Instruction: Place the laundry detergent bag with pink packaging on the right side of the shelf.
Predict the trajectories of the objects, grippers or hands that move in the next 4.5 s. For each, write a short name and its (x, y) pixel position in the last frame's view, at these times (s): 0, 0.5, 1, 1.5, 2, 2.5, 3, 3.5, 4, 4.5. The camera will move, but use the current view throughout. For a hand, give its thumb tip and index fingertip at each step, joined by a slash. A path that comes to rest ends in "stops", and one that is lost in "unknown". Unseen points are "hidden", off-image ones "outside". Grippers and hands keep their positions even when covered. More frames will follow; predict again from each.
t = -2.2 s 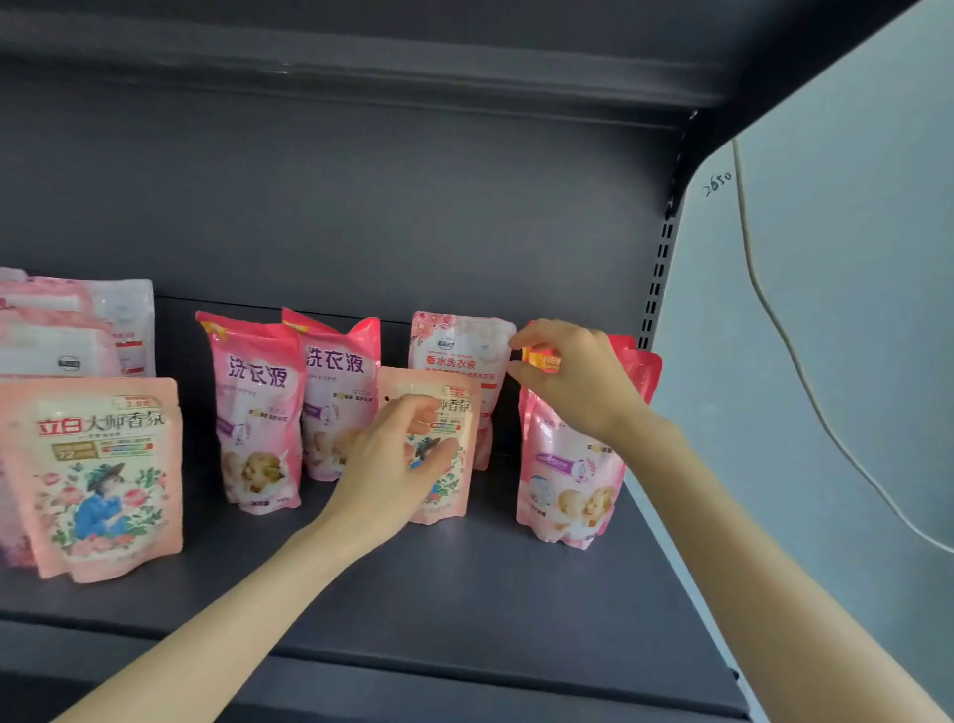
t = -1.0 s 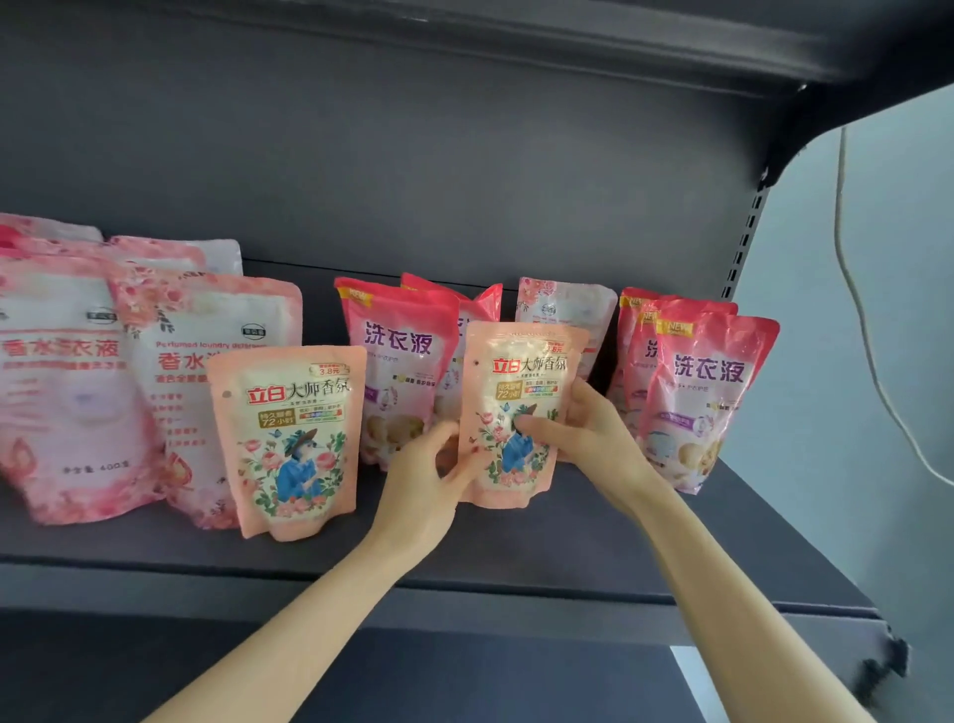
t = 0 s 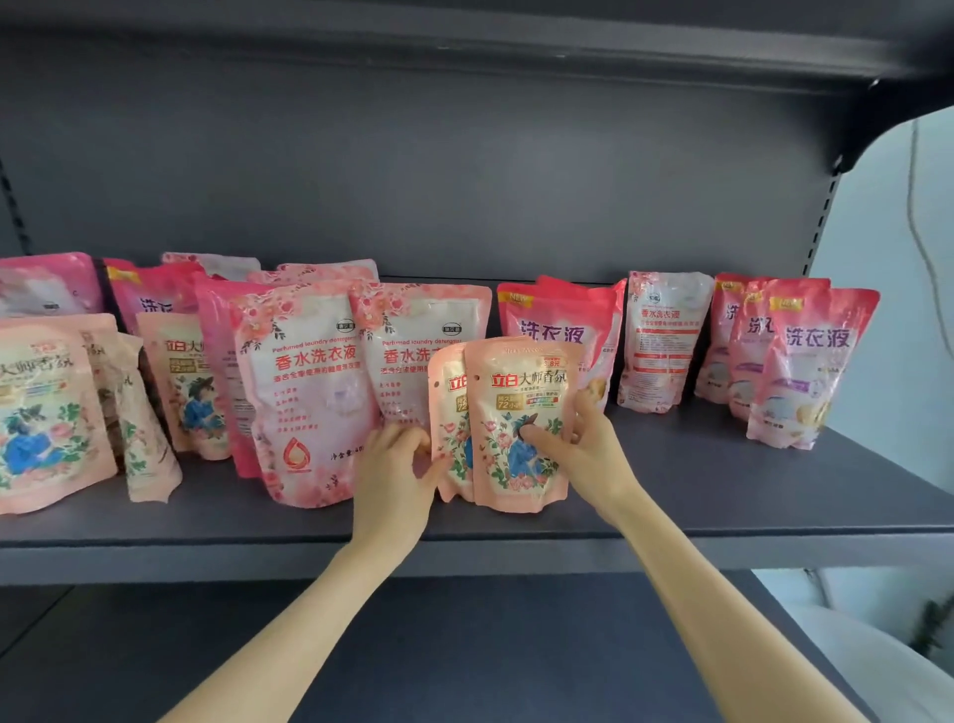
peach floral detergent pouch: (520, 425) (496, 418) (497, 421) (474, 418) (463, 428) stops
bright pink detergent pouch: (552, 331) (552, 331) (552, 331) (552, 331) (552, 331) (552, 331) (561, 365) (616, 371) (801, 380) (868, 387)
left hand: (454, 454)/(434, 457) (432, 438)/(418, 439) (425, 450)/(423, 446) (390, 457)/(391, 446) (425, 468)/(419, 464) (602, 429)/(560, 381) (590, 406)/(507, 377) (639, 428)/(586, 390) (835, 442)/(763, 386) (909, 442)/(827, 393)
right hand: (522, 427)/(536, 401) (495, 420)/(510, 395) (499, 465)/(518, 420) (475, 462)/(496, 421) (526, 460)/(534, 433) (607, 354)/(612, 331) (593, 326)/(594, 349) (646, 326)/(644, 337) (835, 327)/(825, 348) (889, 343)/(876, 347)

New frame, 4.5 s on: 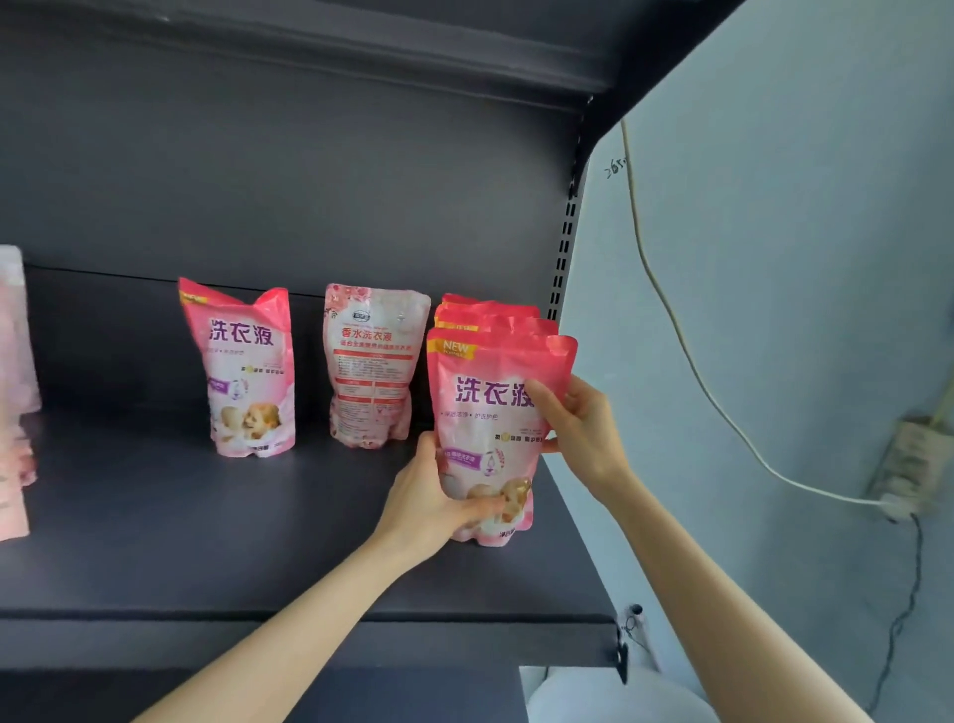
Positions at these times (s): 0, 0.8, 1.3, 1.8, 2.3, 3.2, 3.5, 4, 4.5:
bright pink detergent pouch with creased top: (244, 368) (244, 368) (244, 368) (244, 368) (244, 368) (255, 375) (248, 381) (280, 383) (470, 472)
left hand: (519, 503)/(466, 436) (481, 508)/(460, 451) (481, 512)/(457, 455) (424, 502)/(418, 457) (221, 442)/(219, 403) (253, 435)/(237, 402) (249, 446)/(247, 412) (274, 467)/(274, 417) (466, 572)/(439, 491)
right hand: (530, 381)/(523, 386) (499, 435)/(509, 408) (506, 436)/(518, 415) (512, 470)/(519, 444) (299, 432)/(317, 411) (262, 376)/(276, 372) (259, 381)/(263, 371) (300, 386)/(315, 369) (488, 475)/(498, 450)

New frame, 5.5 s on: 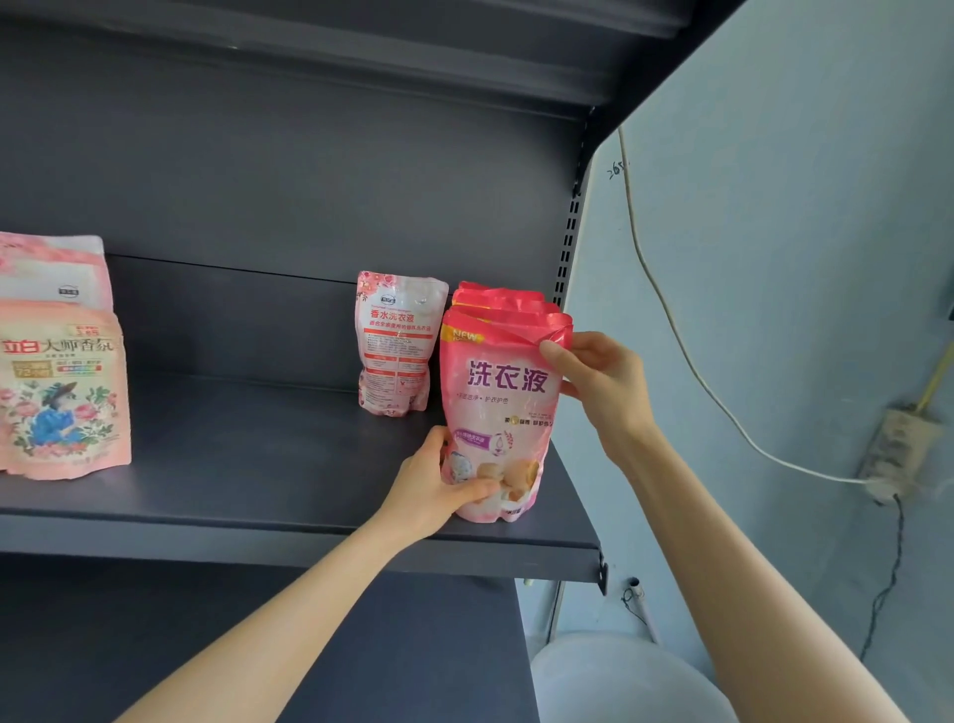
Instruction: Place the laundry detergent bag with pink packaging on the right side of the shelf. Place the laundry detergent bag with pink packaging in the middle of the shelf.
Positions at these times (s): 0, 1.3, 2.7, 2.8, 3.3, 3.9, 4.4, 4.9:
bright pink detergent pouch with creased top: (499, 417) (502, 415) (519, 427) stops
pale pink perfumed detergent pouch: (396, 343) (396, 343) (396, 343) (396, 343) (396, 343) (385, 340) (375, 349) (360, 351)
left hand: (499, 477)/(472, 433) (484, 381)/(460, 350) (366, 411)/(361, 379) (331, 393)/(328, 364) (334, 382)/(330, 357) (371, 388)/(373, 359) (355, 390)/(351, 357) (336, 389)/(331, 362)
right hand: (540, 342)/(547, 348) (537, 358)/(548, 344) (438, 397)/(445, 374) (397, 389)/(406, 370) (364, 371)/(382, 349) (358, 353)/(396, 344) (373, 360)/(369, 349) (349, 363)/(367, 345)

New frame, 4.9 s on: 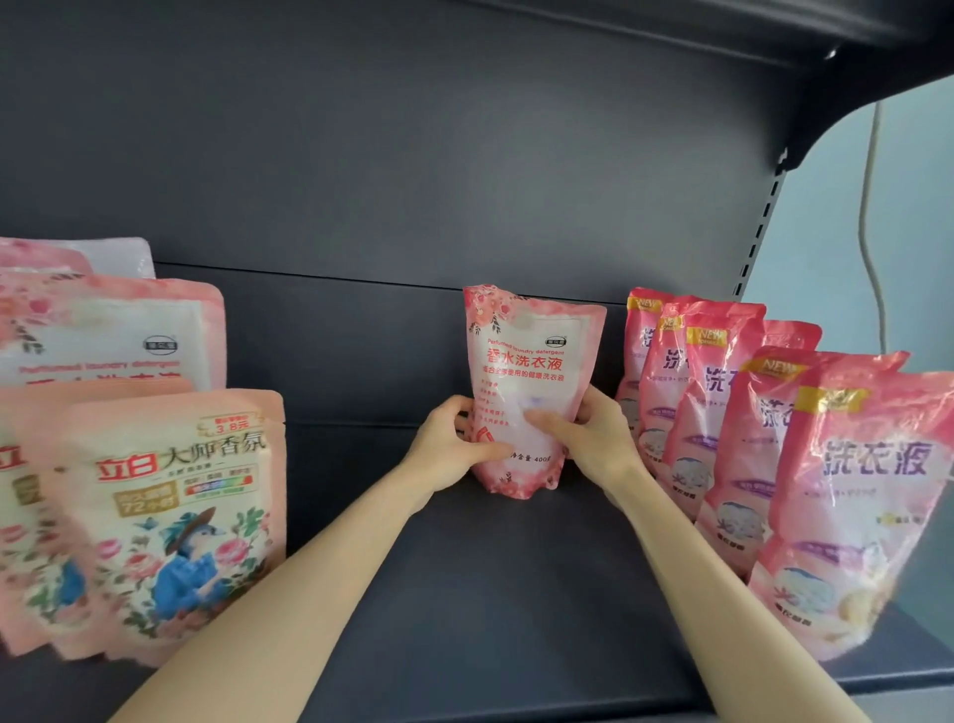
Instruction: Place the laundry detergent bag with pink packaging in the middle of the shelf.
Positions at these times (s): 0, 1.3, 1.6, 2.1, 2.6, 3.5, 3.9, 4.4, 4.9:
pale pink perfumed detergent pouch: (529, 391) (456, 317) (339, 218) outside outside outside outside outside outside
left hand: (515, 448)/(491, 407) (451, 383)/(413, 354) (388, 366)/(300, 302) unknown
right hand: (527, 411)/(538, 382) (482, 344)/(486, 320) (428, 251)/(429, 220) outside outside outside outside outside outside

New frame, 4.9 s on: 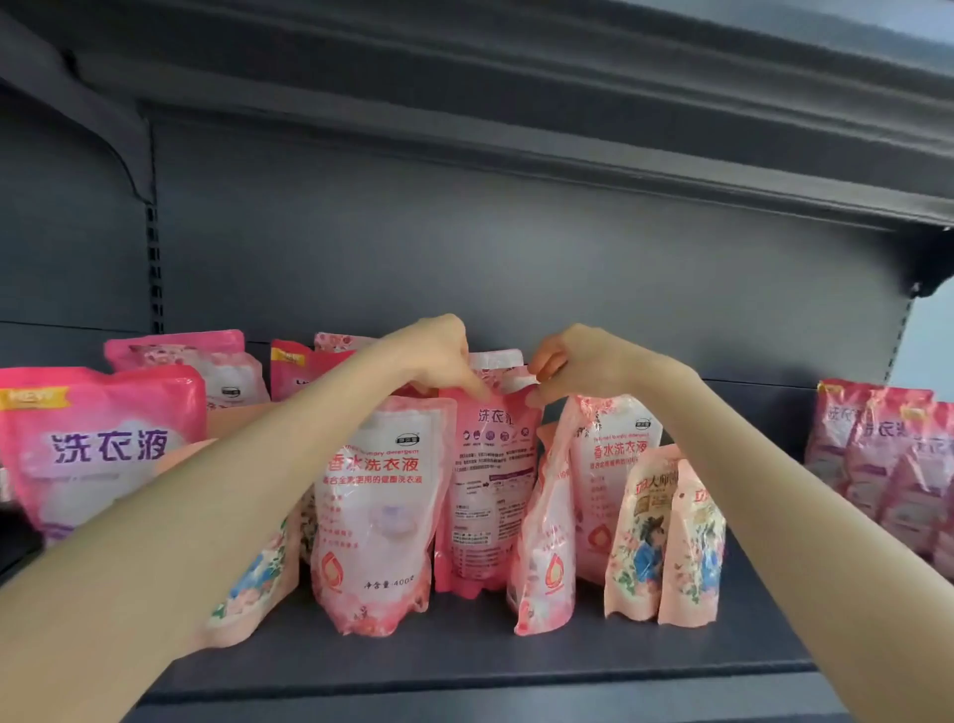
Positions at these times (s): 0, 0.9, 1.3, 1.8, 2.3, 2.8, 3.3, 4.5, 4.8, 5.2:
bright pink detergent pouch: (489, 480) (508, 346) (529, 262) (667, 261) (952, 468) (885, 497) (785, 467) (766, 464) (763, 464) (740, 446)
left hand: (496, 399)/(457, 386) (495, 372)/(493, 324) (517, 298)/(509, 251) (673, 284)/(644, 224) outside (928, 512)/(905, 468) (820, 494)/(802, 465) (812, 514)/(767, 472) (816, 518)/(769, 488) (786, 489)/(747, 462)
right hand: (522, 403)/(525, 372) (518, 268)/(537, 272) (548, 271)/(562, 237) (696, 266)/(692, 249) outside (927, 490)/(923, 459) (813, 456)/(818, 438) (830, 477)/(807, 472) (821, 479)/(818, 466) (793, 454)/(790, 442)

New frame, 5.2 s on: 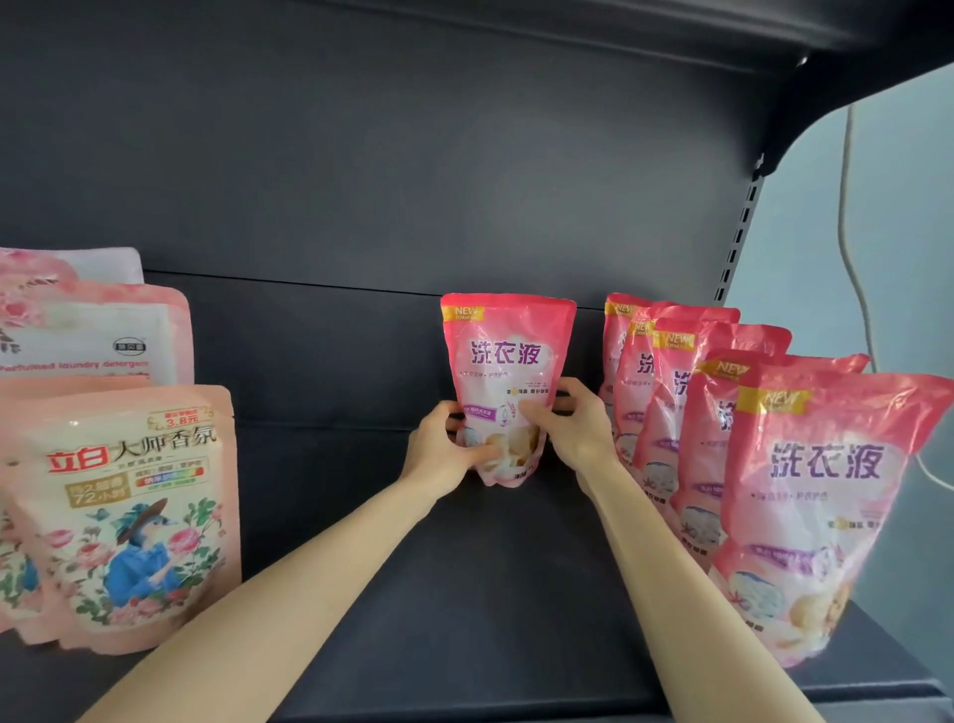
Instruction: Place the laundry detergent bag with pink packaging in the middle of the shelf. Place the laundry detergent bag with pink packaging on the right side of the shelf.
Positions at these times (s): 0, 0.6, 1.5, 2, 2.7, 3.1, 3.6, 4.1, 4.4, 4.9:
bright pink detergent pouch: (505, 388) (518, 372) (518, 372) (519, 367) (529, 353) (529, 353) (529, 353) hidden hidden hidden
left hand: (505, 445)/(475, 409) (514, 427)/(492, 387) (512, 420)/(490, 375) (497, 418)/(484, 390) (236, 438)/(239, 330) outside unknown
right hand: (527, 399)/(538, 382) (538, 379)/(549, 364) (541, 380)/(553, 364) (546, 392)/(556, 370) (394, 410)/(406, 348) outside unknown

